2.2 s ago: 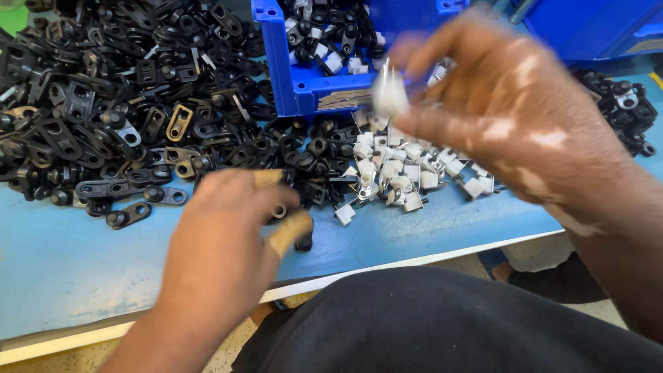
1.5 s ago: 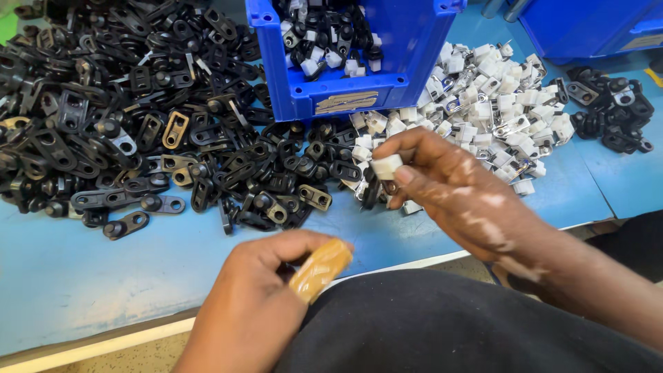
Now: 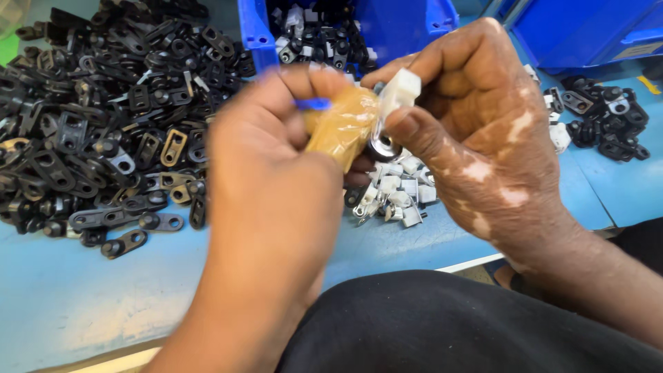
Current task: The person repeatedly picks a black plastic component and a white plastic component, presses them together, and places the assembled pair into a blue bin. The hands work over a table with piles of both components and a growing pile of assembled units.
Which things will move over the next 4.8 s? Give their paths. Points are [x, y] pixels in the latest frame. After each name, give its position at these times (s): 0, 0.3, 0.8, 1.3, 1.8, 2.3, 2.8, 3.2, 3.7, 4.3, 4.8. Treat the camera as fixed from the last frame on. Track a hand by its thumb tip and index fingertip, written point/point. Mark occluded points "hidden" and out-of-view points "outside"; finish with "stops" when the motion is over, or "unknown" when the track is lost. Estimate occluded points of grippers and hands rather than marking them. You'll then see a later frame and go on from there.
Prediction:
white plastic switch with metal plate: [397, 98] [409, 84] [455, 87] [407, 100] [407, 130] [343, 16] hidden hidden hidden hidden hidden
black oval plastic cover: [381, 145] [386, 127] [384, 103] [382, 77] [408, 93] hidden hidden hidden hidden hidden hidden
white plastic switch with metal plate: hidden hidden hidden hidden hidden hidden [404, 141] [401, 124] [393, 80] [414, 96] [452, 53]
black oval plastic cover: hidden hidden hidden hidden hidden hidden [355, 170] [371, 117] [384, 114] [380, 151] [367, 86]
left hand: [375, 80]/[368, 55] [366, 113]/[358, 77] [386, 74]/[365, 18] [344, 84]/[346, 32] [357, 149]/[350, 99] [366, 181]/[358, 163] [320, 155]/[343, 151] [335, 136]/[363, 143] [348, 153]/[349, 75] [355, 143]/[351, 109] [334, 77]/[320, 56]
right hand: [391, 115]/[419, 67] [404, 103]/[440, 74] [409, 93]/[417, 87] [400, 137]/[430, 80] [380, 168]/[419, 106] [407, 116]/[410, 94] [404, 155]/[399, 133] [410, 141]/[412, 107] [409, 119]/[402, 69] [382, 126]/[423, 78] [403, 86]/[412, 91]

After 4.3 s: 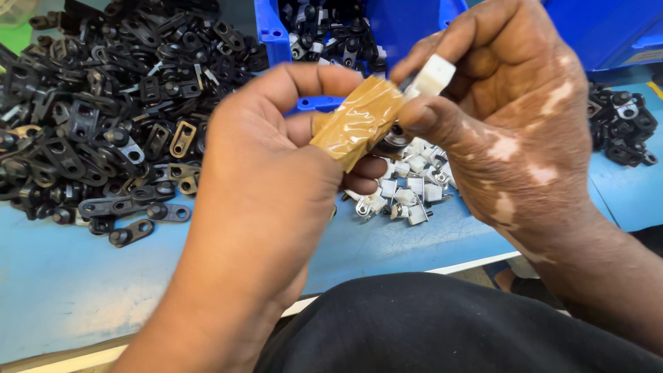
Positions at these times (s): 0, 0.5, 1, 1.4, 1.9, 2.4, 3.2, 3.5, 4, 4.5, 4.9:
white plastic switch with metal plate: [429, 81] [472, 36] [387, 103] [400, 123] [408, 126] outside hidden hidden hidden hidden hidden
black oval plastic cover: [394, 135] [386, 63] [366, 115] [405, 85] [402, 95] hidden hidden hidden hidden hidden hidden
white plastic switch with metal plate: hidden hidden hidden hidden hidden hidden [391, 104] [402, 101] [403, 58] [411, 75] [432, 33]
black oval plastic cover: hidden hidden hidden hidden hidden hidden [359, 118] [368, 126] [407, 107] [380, 126] [383, 75]
left hand: [368, 127]/[364, 92] [353, 52]/[338, 30] [368, 56]/[358, 6] [375, 91]/[365, 58] [360, 143]/[344, 93] [306, 177]/[312, 160] [331, 111]/[362, 119] [335, 120]/[363, 128] [379, 98]/[371, 43] [395, 55]/[394, 3] [354, 71]/[342, 56]
right hand: [400, 106]/[443, 58] [425, 63]/[431, 72] [372, 125]/[398, 84] [389, 165]/[433, 90] [398, 162]/[428, 114] [358, 180]/[372, 154] [400, 126]/[405, 85] [422, 114]/[415, 84] [396, 72]/[388, 46] [401, 106]/[442, 44] [413, 70]/[442, 22]

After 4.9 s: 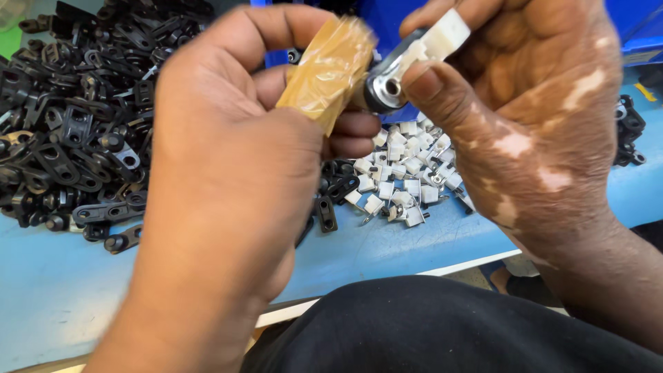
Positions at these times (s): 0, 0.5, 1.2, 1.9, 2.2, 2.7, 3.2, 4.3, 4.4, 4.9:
white plastic switch with metal plate: [435, 44] [477, 43] [449, 74] [437, 102] hidden hidden hidden hidden hidden hidden
black oval plastic cover: [385, 85] [413, 59] [412, 54] [427, 71] hidden hidden hidden hidden hidden hidden
white plastic switch with metal plate: hidden hidden hidden hidden [429, 212] [413, 184] [401, 161] [390, 87] [395, 74] [391, 98]
black oval plastic cover: hidden hidden hidden hidden hidden hidden hidden [387, 136] [374, 90] [371, 145]
left hand: [356, 81]/[343, 66] [382, 59]/[370, 28] [391, 74]/[383, 13] [384, 100]/[359, 38] [330, 185]/[326, 165] [305, 207]/[308, 188] [296, 179]/[296, 151] [355, 103]/[360, 98] [389, 97]/[378, 49] [365, 103]/[362, 85]
right hand: [416, 81]/[444, 33] [436, 54]/[444, 53] [438, 112]/[473, 57] [424, 162]/[474, 99] [406, 224]/[415, 185] [356, 221]/[378, 190] [407, 187]/[395, 158] [396, 108]/[389, 70] [402, 92]/[395, 63] [390, 139]/[422, 82]

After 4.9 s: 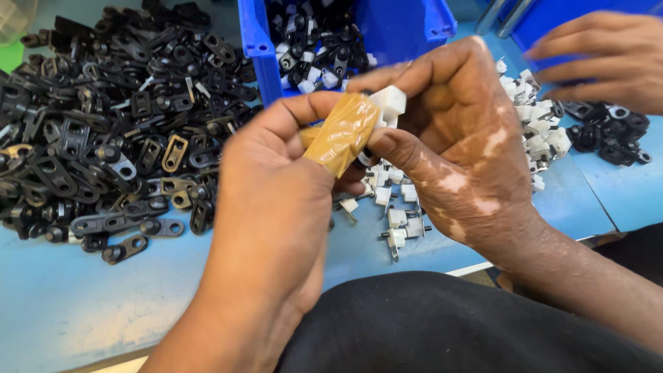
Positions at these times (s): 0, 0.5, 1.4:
white plastic switch with metal plate: [386, 107] [448, 84] [412, 81]
black oval plastic cover: [368, 153] [389, 94] [387, 62]
left hand: [361, 111]/[359, 93] [347, 100]/[353, 81] [356, 69]/[355, 42]
right hand: [386, 147]/[417, 91] [423, 105]/[443, 67] [422, 121]/[440, 63]

